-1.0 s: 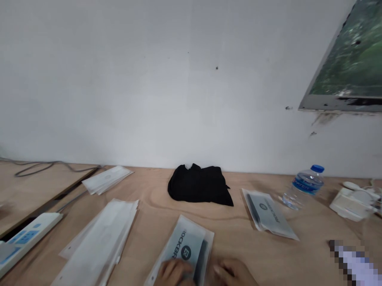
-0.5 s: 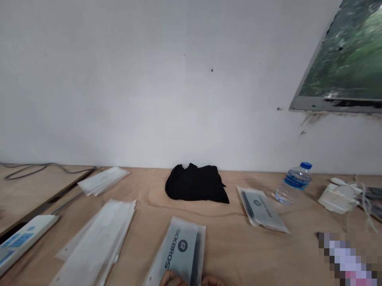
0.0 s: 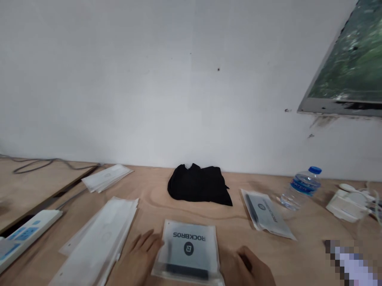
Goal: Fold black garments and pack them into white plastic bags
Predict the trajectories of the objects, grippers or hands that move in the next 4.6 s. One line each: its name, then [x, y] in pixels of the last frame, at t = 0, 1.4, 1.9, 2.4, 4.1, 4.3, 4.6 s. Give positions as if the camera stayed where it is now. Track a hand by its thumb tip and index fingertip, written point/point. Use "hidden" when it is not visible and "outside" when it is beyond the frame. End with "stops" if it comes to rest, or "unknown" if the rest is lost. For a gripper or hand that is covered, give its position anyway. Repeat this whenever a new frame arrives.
frosted white ROCKBROS plastic bag: [188, 252] [193, 235] [237, 222] [272, 211] stops
black fabric balaclava: [199, 184] [199, 184] [199, 184] [199, 180] [194, 243] [195, 241] [196, 239]
right hand: [226, 254]/[226, 261] [214, 225]/[216, 225] unknown

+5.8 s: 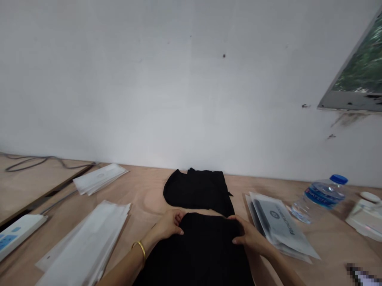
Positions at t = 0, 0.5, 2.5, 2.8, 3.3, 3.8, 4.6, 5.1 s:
black fabric balaclava: [200, 249] [198, 254] [195, 278] [198, 266] [198, 285] outside [198, 266] [211, 269]
left hand: [182, 236]/[184, 224] [181, 230]/[182, 227] [150, 273]/[156, 250] [189, 248]/[188, 233] [178, 258]/[184, 252] outside [155, 249]/[153, 249] [148, 252]/[143, 257]
right hand: [235, 241]/[225, 221] [235, 238]/[232, 235] [237, 275]/[224, 266] [231, 250]/[226, 244] [248, 264]/[242, 263] unknown

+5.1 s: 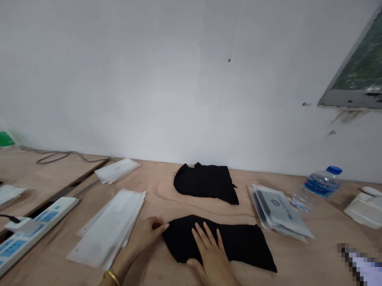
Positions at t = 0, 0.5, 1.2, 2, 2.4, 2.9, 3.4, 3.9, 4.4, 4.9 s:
black fabric balaclava: [218, 242] [227, 241] [229, 244] [230, 242] [232, 242] [233, 241] [233, 241] [233, 243] [215, 249] [214, 249]
left hand: [166, 224]/[161, 229] [201, 252]/[200, 230] [211, 271]/[214, 253] [197, 263]/[204, 247] [198, 265]/[208, 259] [206, 266]/[213, 260] [199, 225]/[205, 224] [203, 214]/[203, 217] [199, 262]/[203, 265] [203, 223]/[209, 225]
right hand: [191, 261]/[191, 229] [217, 234]/[220, 221] [199, 216]/[199, 216] [228, 258]/[213, 247] [225, 253]/[215, 253] [230, 256]/[218, 259] [234, 264]/[214, 251] [205, 271]/[201, 254] unknown

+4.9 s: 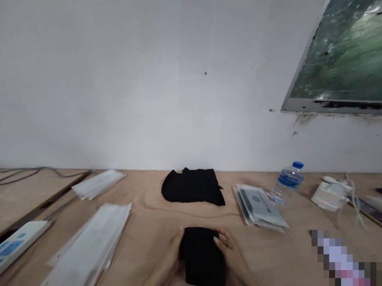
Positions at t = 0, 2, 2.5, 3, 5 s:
frosted white ROCKBROS plastic bag: [91, 245] [91, 245] [83, 256] [159, 250] hidden
left hand: [191, 229]/[198, 231] [192, 241]/[187, 244] [100, 264]/[104, 263] [176, 258]/[178, 263] unknown

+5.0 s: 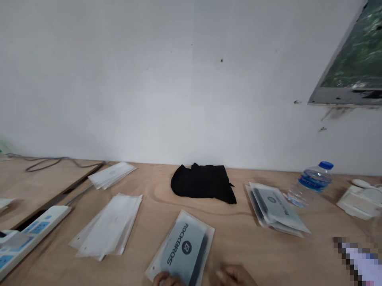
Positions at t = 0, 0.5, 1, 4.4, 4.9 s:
frosted white ROCKBROS plastic bag: hidden hidden [191, 241] [279, 201] [279, 201]
black fabric balaclava: [203, 183] [203, 183] [203, 183] [204, 233] [205, 225]

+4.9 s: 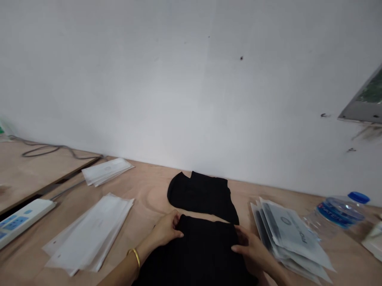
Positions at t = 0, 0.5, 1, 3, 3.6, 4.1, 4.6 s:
black fabric balaclava: [200, 250] [197, 270] [190, 270] [199, 257] [199, 258] [187, 275] [208, 284]
left hand: [180, 234]/[181, 225] [169, 241]/[183, 246] outside/[192, 263] [156, 221]/[155, 223] [152, 237]/[144, 244] [167, 255]/[164, 267] [196, 275]/[193, 279]
right hand: [234, 245]/[228, 230] [243, 248]/[236, 254] outside/[220, 259] [243, 248]/[245, 232] [172, 281]/[177, 241] outside outside/[217, 273]

